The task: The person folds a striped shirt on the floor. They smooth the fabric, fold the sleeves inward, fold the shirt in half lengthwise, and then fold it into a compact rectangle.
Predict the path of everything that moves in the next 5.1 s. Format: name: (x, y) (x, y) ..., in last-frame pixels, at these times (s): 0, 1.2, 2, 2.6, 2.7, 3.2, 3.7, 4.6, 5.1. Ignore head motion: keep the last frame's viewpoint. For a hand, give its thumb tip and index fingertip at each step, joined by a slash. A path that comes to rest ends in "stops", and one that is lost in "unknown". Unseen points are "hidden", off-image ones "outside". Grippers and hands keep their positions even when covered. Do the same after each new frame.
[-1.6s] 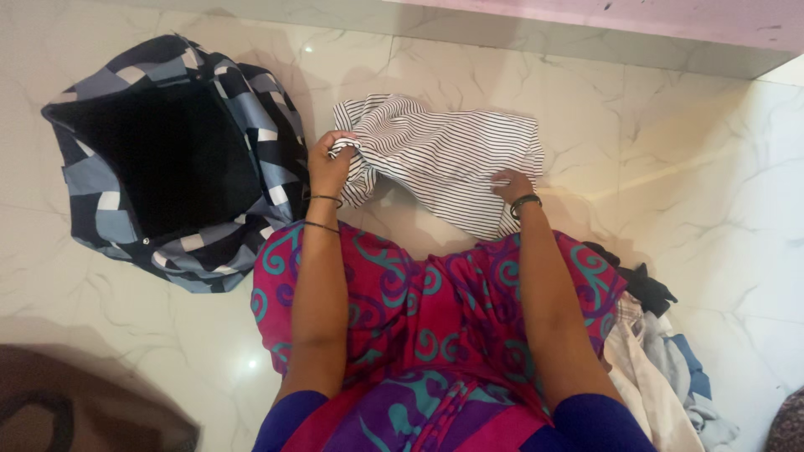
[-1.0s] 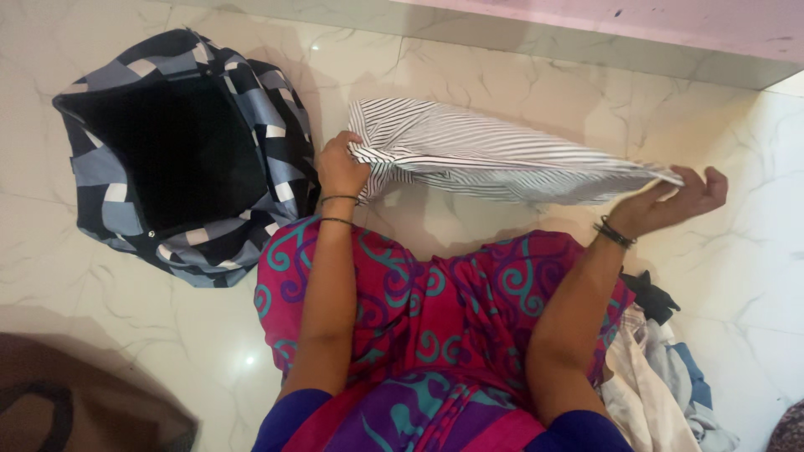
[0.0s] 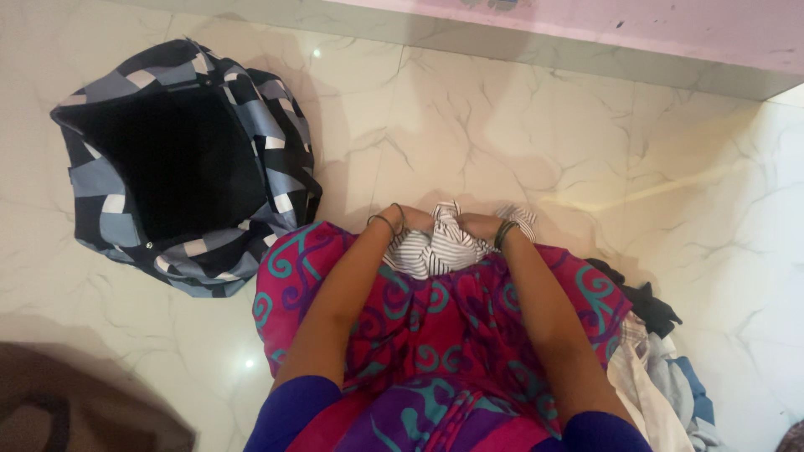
white shirt with black stripes: (442, 245) (459, 187) (456, 195) (479, 119) (475, 126) (468, 122) (466, 137) (461, 152) (474, 152)
left hand: (432, 240)/(433, 243) (339, 147)/(333, 144) (380, 168)/(374, 167) (355, 159)/(360, 142) (368, 176)/(373, 161) (385, 203)/(386, 185) (398, 219)/(395, 217) (419, 220)/(379, 177) (409, 183)/(391, 152)
right hand: (454, 227)/(445, 231) (615, 194)/(609, 187) (547, 182)/(544, 179) (589, 194)/(589, 191) (583, 203)/(580, 195) (530, 197)/(518, 196) (532, 216)/(528, 215) (504, 223)/(510, 224) (472, 180)/(476, 175)

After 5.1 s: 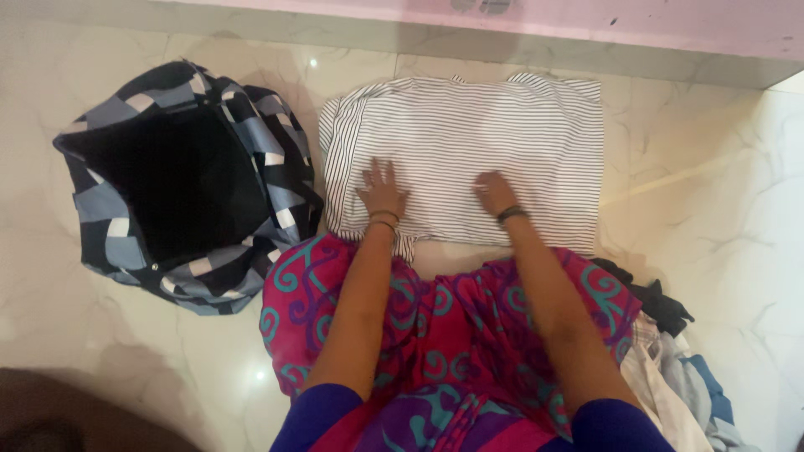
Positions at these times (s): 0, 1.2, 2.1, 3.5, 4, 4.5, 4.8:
left hand: (409, 192)/(389, 162) (398, 179)/(372, 155) (396, 180)/(369, 156) (429, 195)/(412, 171) (435, 201)/(416, 174) (436, 204)/(417, 176) (445, 220)/(416, 176)
right hand: (472, 186)/(476, 181) (418, 184)/(420, 153) (501, 136)/(519, 110) (451, 183)/(457, 160) (529, 175)/(553, 166) (556, 193)/(599, 175) (555, 223)/(605, 188)

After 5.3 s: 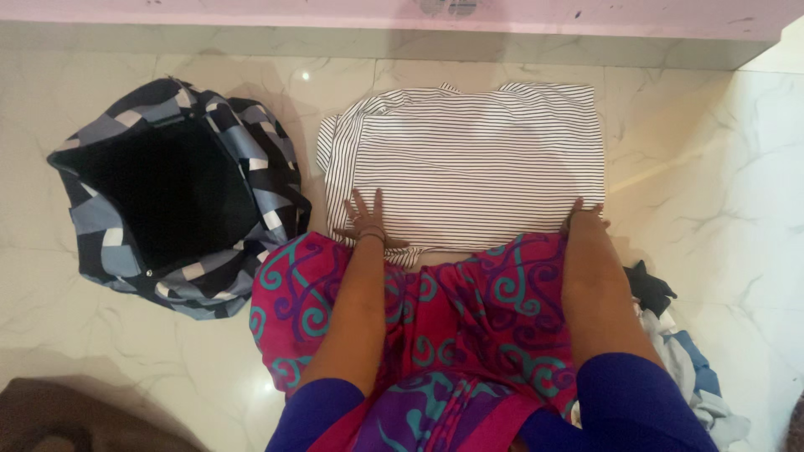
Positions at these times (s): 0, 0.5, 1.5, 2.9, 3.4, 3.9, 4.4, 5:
left hand: (409, 249)/(379, 189) (383, 200)/(350, 183) (372, 182)/(339, 153) (396, 230)/(373, 171) (428, 203)/(420, 168) (349, 161)/(315, 153) (415, 164)/(404, 138) (376, 155)/(362, 131)
right hand: (539, 225)/(573, 190) (531, 205)/(557, 176) (491, 181)/(504, 154) (480, 227)/(486, 172) (426, 190)/(429, 165) stops

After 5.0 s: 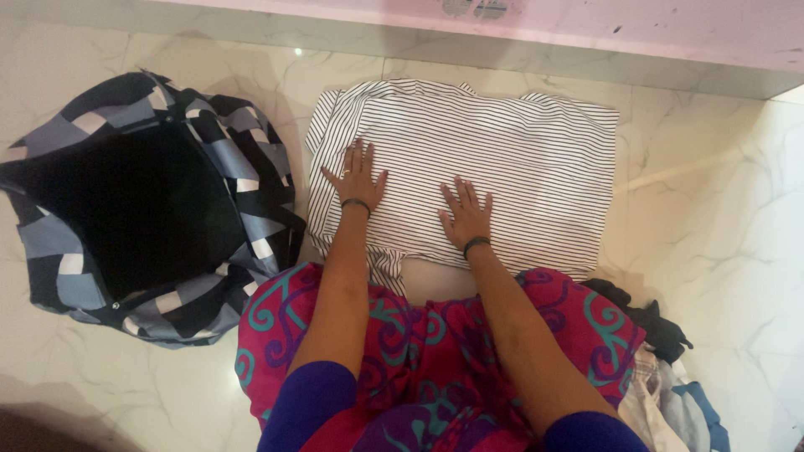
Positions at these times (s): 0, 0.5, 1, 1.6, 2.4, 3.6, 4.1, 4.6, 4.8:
left hand: (384, 171)/(369, 144) (384, 175)/(368, 146) (384, 177)/(369, 146) (385, 174)/(369, 146) (389, 166)/(371, 137) (391, 166)/(373, 138) (395, 173)/(376, 141) (356, 175)/(342, 149) (359, 174)/(341, 148)
right hand: (440, 211)/(443, 185) (414, 188)/(423, 160) (537, 182)/(560, 164) (567, 185)/(591, 167) (570, 161)/(593, 141) (509, 187)/(528, 164) (577, 198)/(604, 184) stops

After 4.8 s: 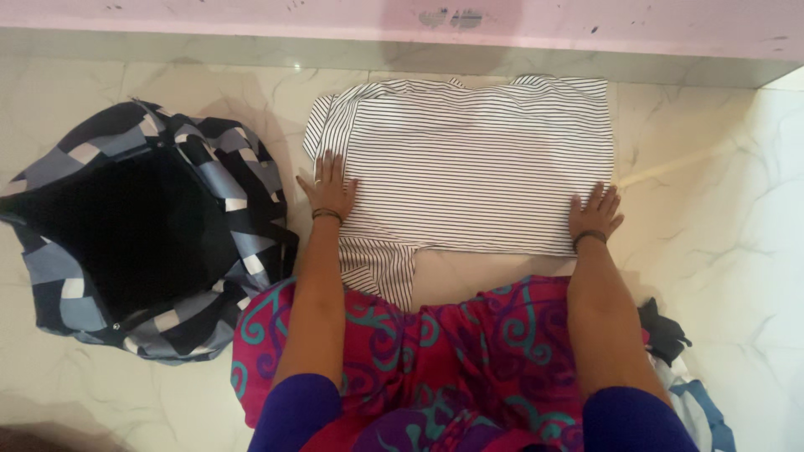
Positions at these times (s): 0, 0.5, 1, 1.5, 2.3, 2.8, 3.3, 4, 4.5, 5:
left hand: (354, 179)/(336, 154) (436, 214)/(431, 184) (368, 205)/(335, 189) (362, 208)/(329, 193) (378, 245)/(341, 245) (354, 245)/(317, 227) (348, 211)/(341, 200) (373, 132)/(375, 123) (330, 172)/(322, 176) (341, 215)/(331, 213)
right hand: (575, 193)/(604, 179) (430, 205)/(437, 180) (510, 190)/(526, 173) (560, 195)/(593, 179) (569, 249)/(597, 247) (596, 245)/(599, 244) (626, 207)/(624, 203) (631, 195)/(621, 196) (604, 221)/(612, 224) (584, 238)/(609, 237)

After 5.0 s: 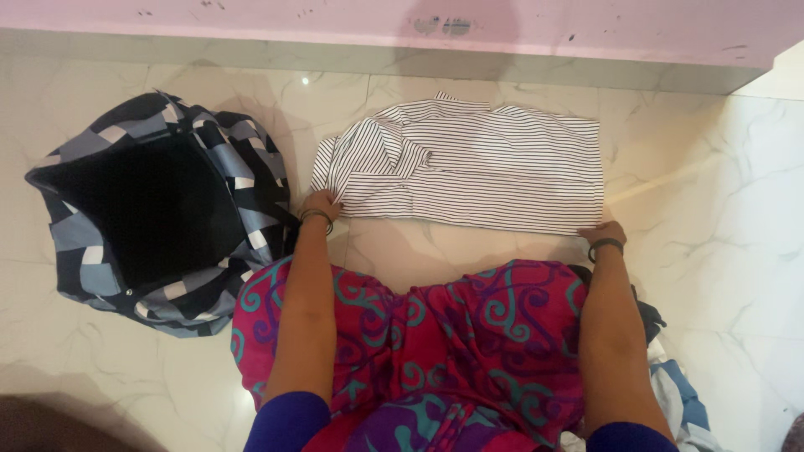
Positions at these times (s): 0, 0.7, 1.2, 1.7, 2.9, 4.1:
left hand: (343, 205)/(333, 204) (336, 205)/(321, 200) (343, 213)/(327, 209) (344, 203)/(331, 202) (419, 225)/(422, 195) (430, 225)/(412, 187)
right hand: (572, 228)/(596, 226) (590, 227)/(598, 227) (580, 225)/(596, 227) (588, 217)/(601, 217) (405, 220)/(422, 196) (585, 181)/(620, 184)

